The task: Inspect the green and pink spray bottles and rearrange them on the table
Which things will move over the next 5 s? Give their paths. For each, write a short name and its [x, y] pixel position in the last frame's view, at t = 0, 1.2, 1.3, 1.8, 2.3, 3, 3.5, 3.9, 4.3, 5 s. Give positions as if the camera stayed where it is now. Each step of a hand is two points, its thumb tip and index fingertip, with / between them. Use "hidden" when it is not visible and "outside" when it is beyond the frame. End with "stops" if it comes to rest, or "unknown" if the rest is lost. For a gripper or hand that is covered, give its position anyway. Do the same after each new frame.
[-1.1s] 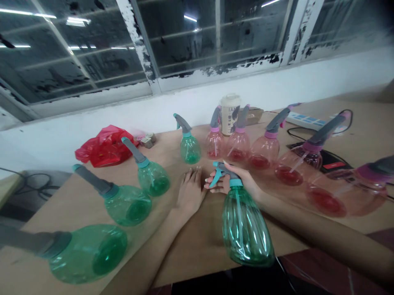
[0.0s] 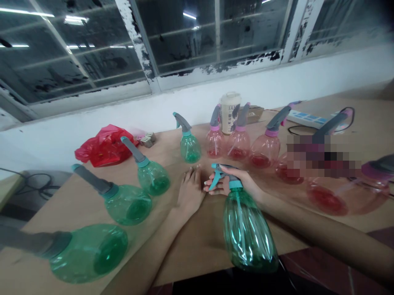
green spray bottle: [246, 223] [243, 218] [242, 219] [221, 189] [174, 163] [169, 160] [169, 155] stops
pink spray bottle: [215, 138] [215, 138] [215, 138] [215, 138] [215, 138] [215, 138] [215, 138] [215, 138] [210, 142] [204, 182]
left hand: [203, 186]/[203, 170] [206, 183]/[200, 168] [206, 183]/[200, 168] [205, 185]/[203, 173] [213, 194]/[209, 182] [214, 194]/[209, 183] [212, 192]/[208, 180] [212, 191]/[208, 180] [211, 191]/[208, 179] [219, 175]/[204, 152]
right hand: [220, 167]/[212, 176] [223, 165]/[213, 174] [222, 165]/[213, 174] [202, 151]/[197, 156] [150, 140]/[151, 141] [149, 141]/[153, 135] [169, 161]/[172, 142] [212, 134]/[216, 127] [207, 134]/[215, 131] [198, 200]/[206, 181]

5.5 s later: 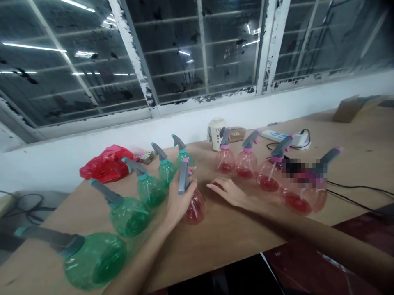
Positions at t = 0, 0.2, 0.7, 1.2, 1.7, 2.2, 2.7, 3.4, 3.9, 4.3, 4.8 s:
pink spray bottle: [191, 199] [192, 200] [192, 202] [189, 206] [198, 218] [204, 228] [201, 226] [205, 225] [205, 226] [204, 230] [207, 232]
left hand: [194, 180]/[194, 170] [195, 179]/[196, 172] [196, 181]/[196, 176] [182, 173]/[186, 176] [190, 176]/[197, 178] [196, 182]/[208, 185] [194, 180]/[204, 184] [197, 183]/[206, 188] [197, 182]/[208, 188] [200, 186]/[206, 190] [203, 186]/[213, 192]
right hand: [210, 187]/[209, 189] [206, 179]/[209, 184] [206, 186]/[205, 185] [206, 187]/[205, 180] [209, 185]/[207, 179] [211, 187]/[207, 178] stops

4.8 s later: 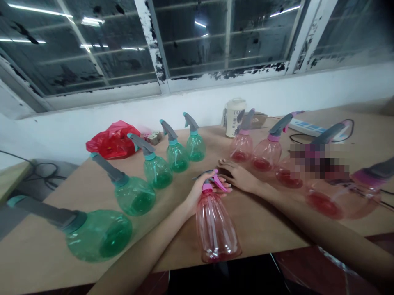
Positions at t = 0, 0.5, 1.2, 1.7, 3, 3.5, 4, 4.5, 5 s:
pink spray bottle: [215, 221] [216, 222] [213, 211] [213, 172] [218, 138] stops
pink spray bottle: [242, 143] [242, 143] [242, 143] [242, 143] [242, 143] [242, 141] [239, 146] [215, 184] [215, 196]
left hand: [214, 173]/[225, 180] [212, 173]/[225, 180] [206, 166]/[213, 172] [214, 139]/[213, 138] [227, 122]/[212, 112] [245, 140]/[237, 129] [251, 141]/[240, 138] [232, 186]/[209, 177] [232, 189]/[209, 161]
right hand: [221, 176]/[217, 167] [221, 176]/[217, 167] [220, 176]/[217, 167] [225, 174]/[221, 167] [254, 192]/[251, 182] [254, 205]/[246, 192] [276, 231]/[265, 211] [238, 215]/[238, 180] [214, 226]/[209, 188]

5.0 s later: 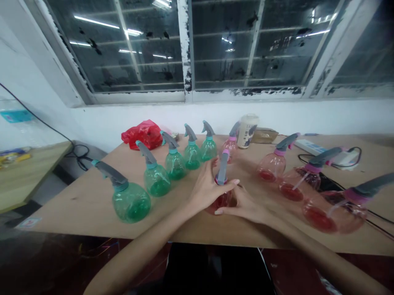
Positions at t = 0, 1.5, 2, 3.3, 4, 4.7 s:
pink spray bottle: [221, 191] [218, 195] [222, 210] [212, 196] [213, 205] [213, 206]
left hand: [237, 182]/[221, 160] [216, 157]/[217, 168] [217, 162]/[228, 168] [210, 155]/[218, 160] [216, 162]/[220, 170] [214, 163]/[224, 172]
right hand: [218, 212]/[217, 183] [228, 182]/[226, 173] [233, 181]/[229, 173] stops

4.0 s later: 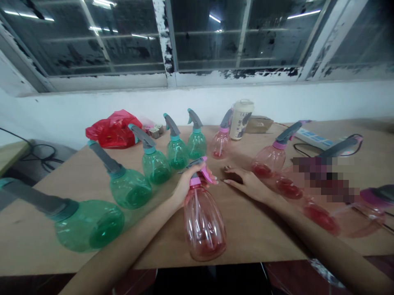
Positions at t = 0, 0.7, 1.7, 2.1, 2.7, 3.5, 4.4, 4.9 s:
pink spray bottle: [203, 216] [203, 214] [205, 219] [203, 217] [203, 217] [198, 194] [217, 178] [226, 170]
left hand: [205, 164]/[210, 174] [203, 164]/[215, 174] [204, 165]/[208, 176] [203, 162]/[216, 172] [202, 163]/[215, 173] [189, 152]/[198, 155] unknown
right hand: [227, 182]/[224, 173] [228, 181]/[225, 174] [227, 188]/[224, 173] [228, 185]/[225, 173] [228, 183]/[225, 174] [227, 183]/[225, 174] [230, 179]/[227, 177] [264, 190]/[259, 183]

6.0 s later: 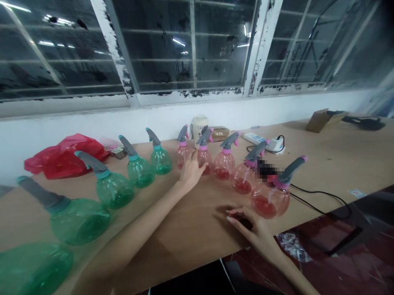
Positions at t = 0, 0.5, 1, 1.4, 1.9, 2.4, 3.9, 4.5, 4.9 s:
pink spray bottle: [224, 161] [224, 161] [226, 162] [222, 170] [174, 203] [168, 210] [156, 209] stops
left hand: [206, 163]/[200, 150] [206, 164]/[201, 151] [229, 159]/[223, 149] [227, 167]/[217, 159] [180, 204]/[165, 191] [184, 195]/[177, 165] [160, 185]/[161, 174] [163, 187]/[164, 172] [163, 186]/[160, 178]
right hand: [231, 219]/[228, 215] [230, 220]/[229, 216] [230, 218]/[228, 215] [232, 219]/[230, 216] [219, 217]/[218, 211] [190, 194]/[189, 191] [188, 191]/[187, 190] [190, 188]/[188, 188] [190, 188]/[189, 188]

